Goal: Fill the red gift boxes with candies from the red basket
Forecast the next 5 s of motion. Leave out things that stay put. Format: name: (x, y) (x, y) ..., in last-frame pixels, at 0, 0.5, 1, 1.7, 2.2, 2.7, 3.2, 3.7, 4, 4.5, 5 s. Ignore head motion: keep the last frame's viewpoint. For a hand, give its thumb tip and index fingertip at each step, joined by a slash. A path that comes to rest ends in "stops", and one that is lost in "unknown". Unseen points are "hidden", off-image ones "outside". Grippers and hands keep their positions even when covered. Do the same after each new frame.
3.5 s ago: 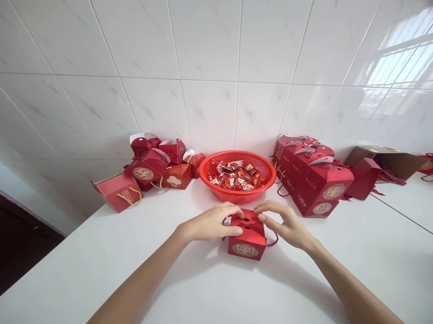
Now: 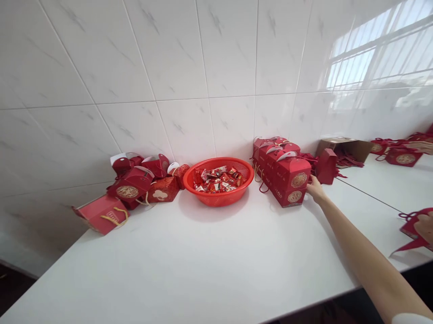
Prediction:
red gift box with gold emblem and white-lined flaps: (132, 185) (132, 185) (138, 185) (242, 228) (232, 228) (234, 235) (235, 234) (234, 229) (234, 232) (231, 229) (232, 223)
right hand: (299, 181)/(305, 175) (310, 171)/(312, 168) (255, 205)/(249, 208) (266, 192)/(259, 188) (244, 226)/(236, 211) (248, 231)/(252, 242) (246, 226)/(239, 221) (252, 226)/(244, 235) (245, 248)/(237, 222) (242, 230)/(237, 205) (243, 221)/(240, 199)

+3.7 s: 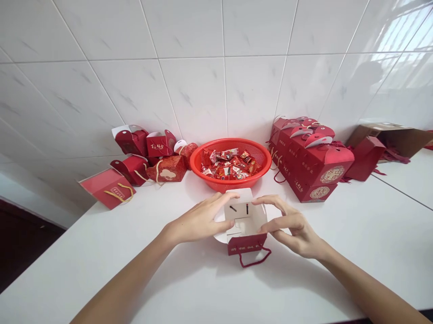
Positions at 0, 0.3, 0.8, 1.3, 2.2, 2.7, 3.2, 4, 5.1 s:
red gift box with gold emblem and white-lined flaps: (246, 227) (245, 229) (241, 223) (242, 216) (237, 220) stops
left hand: (235, 223)/(242, 196) (233, 221)/(238, 195) (227, 207)/(230, 196) (229, 200)/(230, 193) unknown
right hand: (269, 228)/(258, 237) (258, 252)/(250, 219) (253, 227)/(249, 196) (255, 215)/(253, 189) (256, 209)/(256, 214) (260, 196)/(258, 201) (237, 158)/(235, 158) (236, 178)/(234, 174) (237, 161)/(235, 159)

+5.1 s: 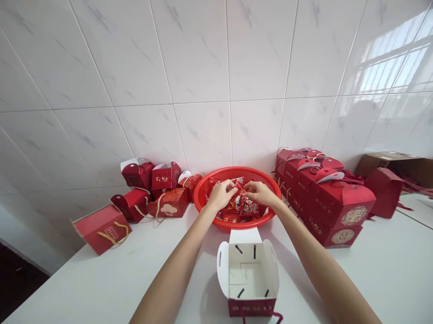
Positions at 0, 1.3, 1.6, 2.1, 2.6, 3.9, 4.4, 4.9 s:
red candy packet with black character: (240, 191) (244, 191) (244, 190) (245, 190) (246, 195) (244, 196) (249, 191) (258, 186)
left hand: (235, 189)/(235, 190) (243, 193)/(244, 187) (247, 201)/(246, 196) (246, 201)/(238, 203) (247, 205)/(236, 206) (241, 185)/(239, 195) (230, 214)/(233, 211) (247, 216)/(254, 207)
right hand: (244, 194)/(242, 192) (246, 187)/(248, 187) (247, 184)/(250, 183) (246, 184)/(249, 185) (247, 185)/(250, 188) (244, 189)/(248, 192) (250, 182)/(253, 186) (257, 176)/(260, 179)

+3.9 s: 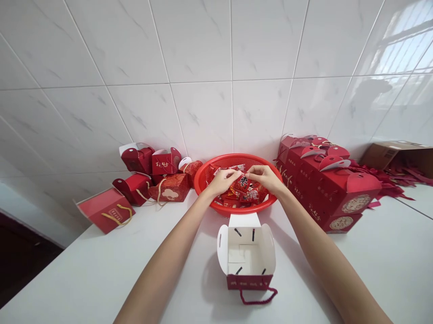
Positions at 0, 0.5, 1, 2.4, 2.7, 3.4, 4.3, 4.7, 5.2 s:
red candy packet with black character: (244, 183) (249, 177) (258, 172) (261, 173) (259, 171) (259, 171) (260, 170) (261, 166) (262, 165)
left hand: (241, 172)/(238, 181) (229, 200)/(232, 197) (246, 202)/(254, 194) (236, 181)/(241, 177) (243, 197)/(250, 194) (245, 198)/(250, 192) (253, 173)/(253, 159) stops
right hand: (244, 175)/(248, 179) (251, 169)/(254, 173) (258, 162)/(261, 166) (259, 164)/(261, 163) (258, 165)/(260, 162) (257, 165)/(258, 163) (255, 163)/(257, 162) (252, 166)/(257, 162) (252, 166)/(257, 162)

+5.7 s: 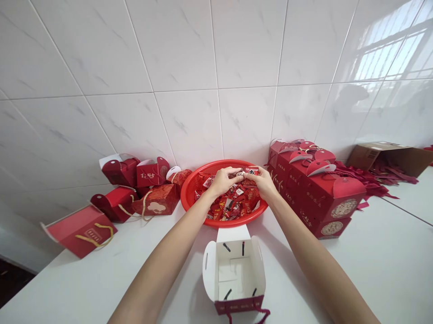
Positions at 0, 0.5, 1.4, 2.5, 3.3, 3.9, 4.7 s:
red candy packet with black character: (251, 172) (259, 169) (258, 170) (254, 172) (257, 170) (243, 179) (227, 224)
red candy packet with white round label: (240, 176) (247, 175) (246, 175) (245, 177) (248, 175) (236, 195) (233, 278)
small red and yellow candy: hidden hidden hidden hidden (237, 187) (233, 271) (220, 287)
left hand: (245, 177)/(244, 169) (245, 213)/(252, 208) (235, 181)/(238, 182) (235, 174)/(237, 168) (242, 194)/(238, 191) (231, 256)/(237, 232) (210, 272)/(216, 261)
right hand: (242, 173)/(247, 169) (251, 168)/(257, 166) (251, 168)/(256, 167) (246, 171)/(249, 168) (249, 166)/(253, 166) (224, 185)/(228, 179) (216, 231)/(219, 235)

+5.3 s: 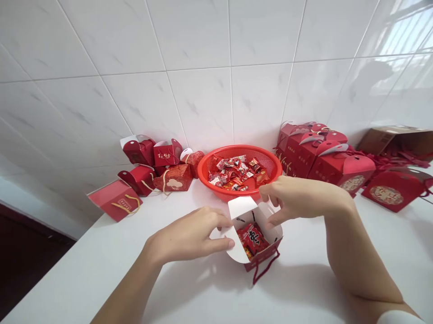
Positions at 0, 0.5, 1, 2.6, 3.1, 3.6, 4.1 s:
red gift box with gold emblem and white-lined flaps: (254, 238) (253, 237) (256, 235) (301, 253) (388, 227) hidden hidden
left hand: (237, 240)/(234, 241) (240, 250)/(247, 232) unknown

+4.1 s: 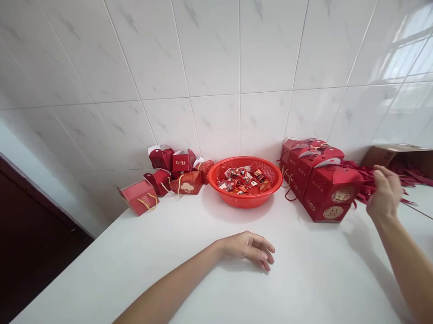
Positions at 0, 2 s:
light red gift box with gold rope handles: (140, 197) (163, 205)
left hand: (270, 261)/(275, 256) (160, 192)/(161, 189)

